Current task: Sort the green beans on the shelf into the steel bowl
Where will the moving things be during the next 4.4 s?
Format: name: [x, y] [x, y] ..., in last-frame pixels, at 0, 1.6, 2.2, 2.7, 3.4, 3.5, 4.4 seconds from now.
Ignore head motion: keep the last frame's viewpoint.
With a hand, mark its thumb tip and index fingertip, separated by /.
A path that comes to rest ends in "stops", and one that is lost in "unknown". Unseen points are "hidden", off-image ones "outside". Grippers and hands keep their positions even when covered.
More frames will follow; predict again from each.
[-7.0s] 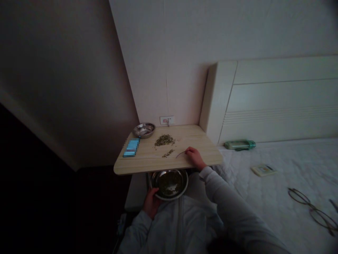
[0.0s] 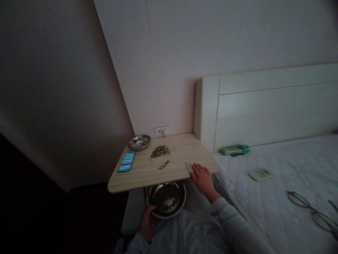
clear plastic protractor: [191, 168] [190, 169] [191, 168] [191, 168] [191, 168] [191, 168] [169, 160]
left hand: [157, 205]/[155, 200] [159, 213]/[156, 198] [156, 220]/[155, 205] unknown
right hand: [191, 172]/[192, 166] [192, 172]/[190, 168] [193, 172]/[191, 168] [193, 172]/[192, 167] [193, 173]/[192, 167] [193, 174]/[192, 168] [170, 158]/[170, 157]

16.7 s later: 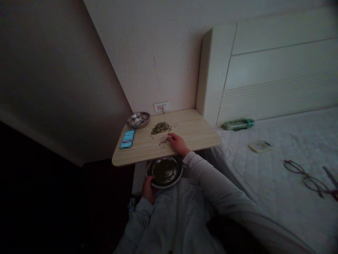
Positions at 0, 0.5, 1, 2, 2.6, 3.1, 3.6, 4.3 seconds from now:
clear plastic protractor: [164, 140] [162, 143] [161, 143] [158, 145] [157, 148] [157, 151] [157, 152] [149, 139]
small cluster of green mung beans: [164, 143] [162, 145] [161, 146] [160, 149] [160, 152] [160, 156] hidden hidden
right hand: [167, 137]/[167, 136] [167, 140]/[164, 138] [166, 142]/[164, 138] [163, 145]/[161, 142] [162, 147]/[161, 145] [162, 149]/[160, 148] [162, 150]/[160, 149] [155, 139]/[154, 138]

